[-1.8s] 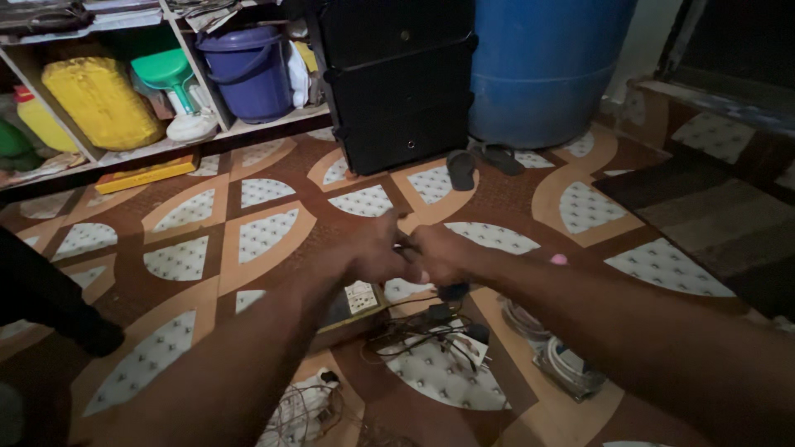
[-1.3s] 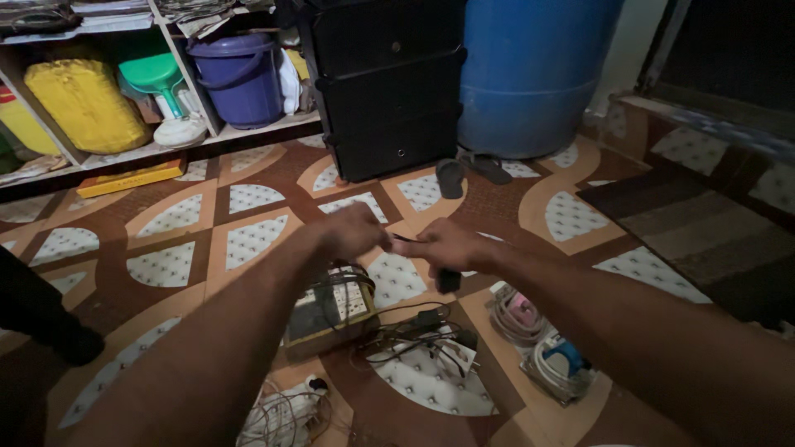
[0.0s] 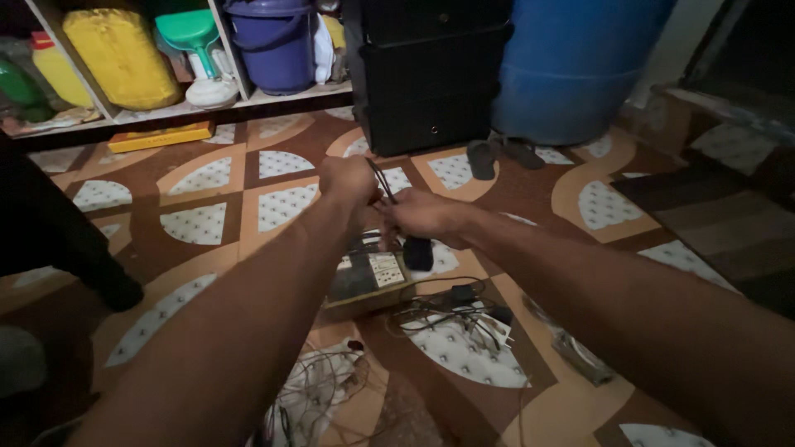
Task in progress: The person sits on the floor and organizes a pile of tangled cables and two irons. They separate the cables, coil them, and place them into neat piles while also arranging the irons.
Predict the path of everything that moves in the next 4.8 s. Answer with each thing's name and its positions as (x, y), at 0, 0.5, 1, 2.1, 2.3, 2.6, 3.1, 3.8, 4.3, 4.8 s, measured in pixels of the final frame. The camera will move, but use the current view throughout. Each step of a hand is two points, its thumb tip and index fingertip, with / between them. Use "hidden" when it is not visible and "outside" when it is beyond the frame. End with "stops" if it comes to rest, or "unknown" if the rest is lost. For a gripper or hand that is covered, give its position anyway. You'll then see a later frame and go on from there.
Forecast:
black cable with plug: (397, 211) (438, 206) (455, 233) (492, 337) (490, 310) (466, 308) (448, 324) (443, 299) (463, 303) (459, 319)
thin cable bundle with white charger: (460, 313) (460, 313) (460, 313) (477, 343) (481, 337) (464, 341) (445, 344) (457, 330) (472, 324) (468, 338)
left hand: (358, 156)/(367, 169) (417, 165)/(409, 169) (439, 242)/(445, 227) (431, 319)/(444, 265) (454, 320)/(452, 288) (488, 311)/(474, 303) (452, 280)/(436, 260) (444, 264)/(445, 274) (454, 311)/(454, 272) (436, 330)/(438, 328)
right hand: (381, 215)/(382, 236) (443, 222)/(447, 226) (450, 249)/(464, 244) (471, 322)/(474, 329) (474, 313)/(468, 326) (454, 310)/(447, 317) (436, 337)/(428, 332) (463, 329)/(471, 327) (491, 340)/(494, 322) (468, 335)/(470, 314)

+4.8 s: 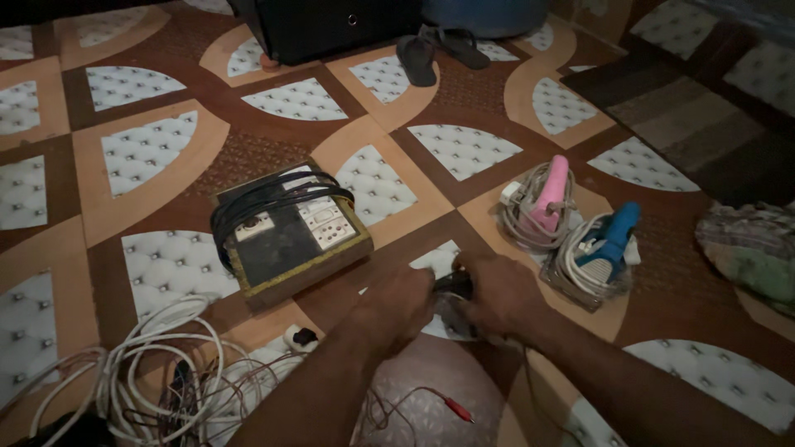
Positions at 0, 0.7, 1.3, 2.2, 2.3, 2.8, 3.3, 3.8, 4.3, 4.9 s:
black cable with plug: (452, 286) (427, 280) (458, 278) stops
thin cable bundle with white charger: (451, 298) (431, 291) (444, 284) stops
black power cord bundle with adapter: (75, 432) (75, 432) (75, 432) (75, 432) (75, 432) (75, 432) outside outside outside (245, 401)
thick white cable: (155, 363) (155, 363) (155, 363) (155, 363) (155, 363) (155, 363) (155, 363) (155, 363) (175, 369) (228, 346)
RCA cables with red and yellow plugs: (180, 397) (180, 397) (180, 397) (180, 397) (180, 397) (180, 397) outside outside outside outside
tangle of thin white wires with plugs: (263, 375) (263, 375) (263, 375) (263, 375) (263, 375) (263, 375) (263, 375) (327, 371) (325, 372) (381, 355)
left hand: (422, 305)/(421, 299) (412, 296)/(406, 267) (187, 335)/(166, 299) (293, 314)/(280, 220) (268, 333)/(252, 245) outside outside outside outside (170, 371)/(210, 384)
right hand: (460, 300)/(458, 272) (434, 298)/(443, 263) (394, 311)/(416, 241) (280, 307)/(285, 235) (267, 315)/(270, 248) outside/(79, 424) outside outside/(253, 432) outside/(248, 433) (313, 413)/(304, 385)

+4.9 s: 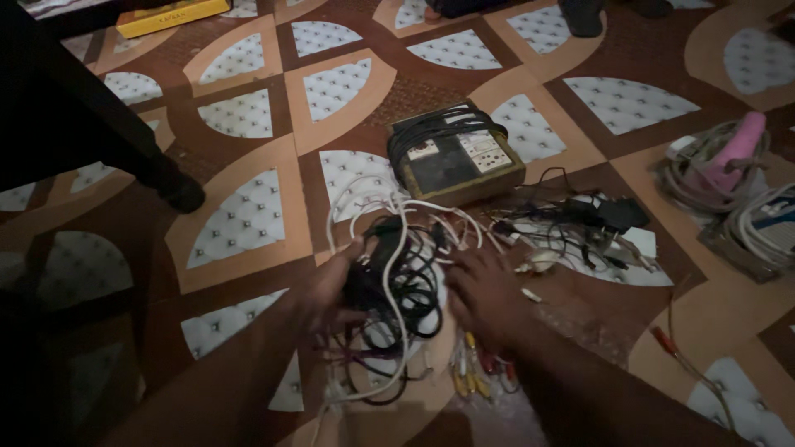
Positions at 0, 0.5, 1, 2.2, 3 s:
black power cord bundle with adapter: (388, 292) (414, 301) (427, 279) (391, 271) (391, 261)
thick white cable: (395, 236) (416, 239) (429, 220) (428, 220) (386, 213)
RCA cables with red and yellow plugs: (478, 341) (495, 339) (502, 338) (510, 313) (620, 294)
tangle of thin white wires with plugs: (528, 261) (554, 254) (566, 247) stops
left hand: (360, 240)/(375, 264) (386, 262)/(393, 281) (471, 326)/(457, 253) (470, 313)/(454, 261) (555, 258)/(532, 202)
right hand: (455, 301)/(450, 278) (484, 287)/(479, 265) (491, 294)/(515, 247) (481, 322)/(530, 279) (609, 306)/(596, 304)

